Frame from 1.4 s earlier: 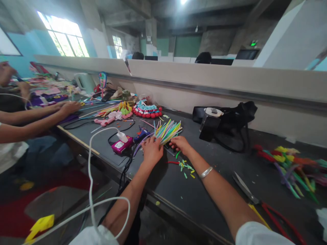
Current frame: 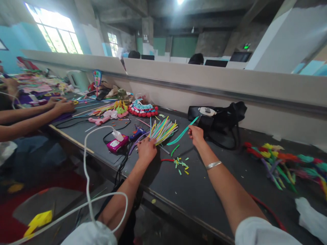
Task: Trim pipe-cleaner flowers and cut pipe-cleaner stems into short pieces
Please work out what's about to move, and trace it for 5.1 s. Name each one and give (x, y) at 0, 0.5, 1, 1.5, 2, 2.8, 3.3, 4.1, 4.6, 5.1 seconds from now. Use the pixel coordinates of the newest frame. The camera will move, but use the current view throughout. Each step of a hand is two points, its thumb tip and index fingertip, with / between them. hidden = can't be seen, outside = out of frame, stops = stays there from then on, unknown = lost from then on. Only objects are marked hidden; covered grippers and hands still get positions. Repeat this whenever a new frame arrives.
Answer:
bundle of multicolored pipe cleaners: (159, 133) (160, 132) (160, 132) (157, 131) (152, 131) (156, 131) stops
teal pipe cleaners: (184, 133) (165, 139) (156, 125) (152, 129) (146, 128) (153, 128) (153, 129) stops
left hand: (153, 146)/(156, 141) (163, 144)/(164, 142) (152, 138)/(154, 136) (154, 142)/(154, 136) (146, 135)/(147, 138) (152, 138)/(152, 139) (153, 139)/(153, 139) (153, 138)/(152, 142) (152, 139)/(151, 140) (153, 142)/(151, 139)
right hand: (187, 125)/(188, 125) (167, 135)/(166, 136) (169, 135)/(169, 137) (162, 130)/(162, 130) (159, 136)/(159, 136) (162, 132)/(161, 133) (161, 132)/(161, 133) (162, 133)/(161, 134) (162, 135)/(161, 136) (170, 134)/(168, 135)

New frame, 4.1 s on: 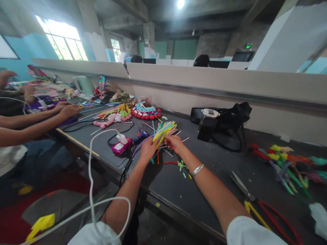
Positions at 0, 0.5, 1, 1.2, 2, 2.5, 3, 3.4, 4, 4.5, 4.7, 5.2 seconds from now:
bundle of multicolored pipe cleaners: (161, 135) (161, 134) (160, 135) (156, 132) (158, 133) (155, 137) stops
teal pipe cleaners: (157, 132) (156, 131) (156, 133) (151, 132) (154, 132) (153, 140) stops
yellow pipe cleaners: hidden (169, 137) (174, 140) (189, 140) (212, 165) (229, 157) (204, 154) (215, 157) (218, 156) (204, 158) (200, 160) (196, 160)
left hand: (156, 140)/(155, 144) (156, 141)/(155, 142) (157, 144)/(154, 141) (154, 141)/(150, 139) (157, 141)/(150, 136) (196, 165)/(197, 157) (225, 175)/(229, 178) (233, 186)/(233, 181) (230, 187)/(234, 194) (232, 190)/(235, 186) (233, 193)/(237, 193) (218, 179)/(223, 187)
right hand: (165, 135)/(165, 137) (165, 137)/(164, 138) (173, 136)/(171, 137) (189, 133)/(187, 137) (210, 164)/(203, 166) (217, 177)/(215, 180) (218, 191)/(211, 193) (215, 195)/(208, 191) (213, 196)/(205, 191) (216, 196)/(209, 195) (215, 199)/(208, 194) (209, 199)/(207, 203)

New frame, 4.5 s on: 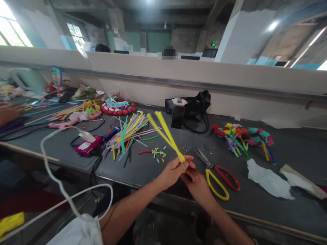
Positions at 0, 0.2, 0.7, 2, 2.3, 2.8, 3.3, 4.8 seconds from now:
yellow pipe cleaners: (171, 143) (168, 146) (163, 145) (157, 204) (155, 201) (155, 203) (150, 191) (159, 200)
left hand: (189, 163)/(194, 160) (191, 166)/(196, 165) (179, 157)/(183, 163) (185, 198)/(190, 194) (181, 192)/(180, 200) (171, 174)/(171, 182) (169, 172)/(169, 179) (176, 168)/(179, 175)
right hand: (182, 174)/(178, 174) (182, 176)/(178, 174) (176, 177)/(175, 181) (190, 195)/(195, 207) (184, 188)/(183, 196) (176, 173)/(176, 177) (175, 168)/(175, 171) (184, 168)/(180, 161)

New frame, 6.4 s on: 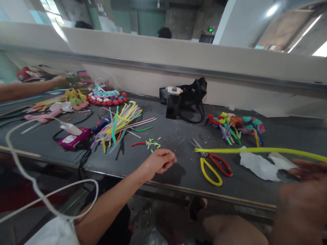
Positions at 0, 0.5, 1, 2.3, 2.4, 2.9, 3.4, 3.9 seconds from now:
yellow pipe cleaners: (197, 164) (168, 167) (151, 165) (144, 166) (146, 170) (142, 169) (152, 173) (163, 184)
scissors with red and yellow handles: (205, 156) (205, 156) (203, 157) (218, 149) stops
left hand: (178, 156)/(176, 163) (172, 151)/(180, 155) (160, 148)/(161, 153) (152, 145)/(153, 150) (155, 146)/(157, 152) (153, 145)/(154, 150) (164, 153)/(164, 158) (183, 166)/(181, 176)

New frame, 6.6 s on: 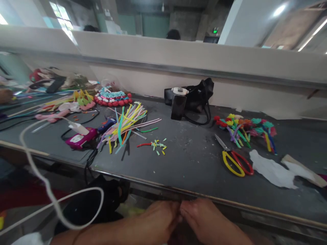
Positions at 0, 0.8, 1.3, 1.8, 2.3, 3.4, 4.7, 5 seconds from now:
yellow pipe cleaners: hidden (160, 223) (166, 210) (166, 212) (165, 211) (158, 204) (160, 206) (161, 206)
scissors with red and yellow handles: (227, 151) (227, 151) (227, 151) (227, 151) (227, 151) (229, 156) (201, 199) (202, 198)
right hand: (189, 217)/(184, 225) (198, 196)/(200, 208) (202, 179)/(197, 176) (199, 179)/(197, 184) (200, 176)/(196, 179) (234, 169)/(235, 161) (198, 216)/(193, 198) (201, 212)/(190, 193)

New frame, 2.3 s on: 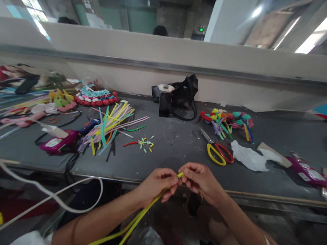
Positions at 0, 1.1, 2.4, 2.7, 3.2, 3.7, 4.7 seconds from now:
yellow pipe cleaners: (148, 208) (141, 201) (144, 203) (145, 203) (147, 200) (147, 199) (145, 214)
scissors with red and yellow handles: (212, 144) (213, 149) (184, 190) (185, 188) (186, 188) (189, 191) (199, 181)
left hand: (180, 178)/(179, 184) (170, 167)/(173, 171) (175, 175)/(177, 182) (177, 177)/(178, 183) (178, 176)/(179, 182) (179, 175)/(180, 182) (187, 191)/(187, 205)
right hand: (182, 170)/(180, 173) (217, 160)/(218, 152) (180, 207)/(177, 191) (182, 203)/(174, 187) (182, 202)/(179, 194) (183, 198)/(180, 194) (186, 187)/(187, 175)

